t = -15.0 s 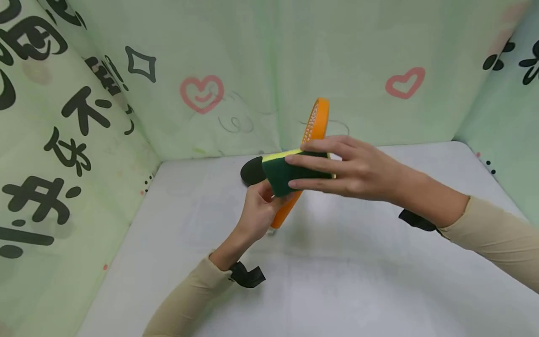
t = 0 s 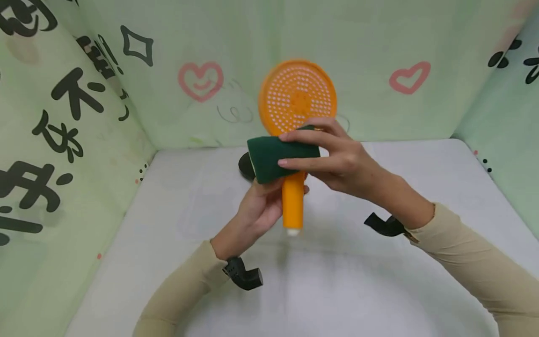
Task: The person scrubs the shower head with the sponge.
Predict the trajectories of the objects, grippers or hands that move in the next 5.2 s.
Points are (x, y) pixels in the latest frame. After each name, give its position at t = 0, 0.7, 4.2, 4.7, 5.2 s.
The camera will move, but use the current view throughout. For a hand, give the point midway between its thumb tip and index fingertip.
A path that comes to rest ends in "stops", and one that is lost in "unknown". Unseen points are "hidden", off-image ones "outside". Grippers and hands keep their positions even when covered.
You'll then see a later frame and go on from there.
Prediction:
orange shower head: (296, 122) (273, 123) (305, 111) (302, 112) (294, 104)
yellow and green sponge: (283, 156) (291, 206) hidden (301, 189) (313, 137)
left hand: (290, 162) (274, 146) (294, 144) (299, 136) (288, 155)
right hand: (297, 174) (315, 222) unknown

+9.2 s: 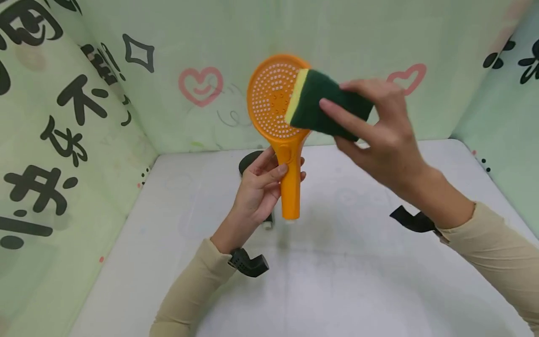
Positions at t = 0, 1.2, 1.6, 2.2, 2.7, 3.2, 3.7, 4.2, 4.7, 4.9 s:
orange shower head: (286, 134) (299, 153) (302, 151) (303, 132) (295, 140) (303, 148) (311, 166) (314, 167) (309, 161) (308, 160)
yellow and green sponge: hidden (354, 117) (368, 120) (312, 162) (371, 117) (361, 132) (366, 139) (369, 144) (358, 171) (363, 175)
left hand: (292, 150) (296, 164) (294, 163) (298, 154) (291, 155) (300, 162) (306, 175) (308, 177) (306, 166) (309, 166)

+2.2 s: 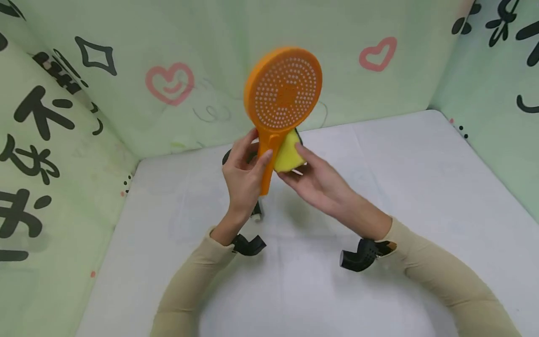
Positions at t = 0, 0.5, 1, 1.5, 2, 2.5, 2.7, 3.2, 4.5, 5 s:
orange shower head: (276, 122) (270, 131) (279, 138) (289, 155) (292, 156) (287, 150) (287, 149) (281, 144) (301, 158) (309, 160)
yellow and green sponge: (290, 152) (342, 99) (335, 116) (341, 122) (343, 128) (336, 156) (342, 159) (368, 160) (390, 154) (382, 159)
left hand: (274, 145) (268, 147) (278, 152) (286, 165) (287, 167) (285, 156) (288, 156) (287, 152) (310, 161) (320, 163)
right hand: (301, 138) (354, 106) (344, 123) (350, 128) (355, 135) (345, 162) (351, 164) (377, 168) (397, 156) (387, 160)

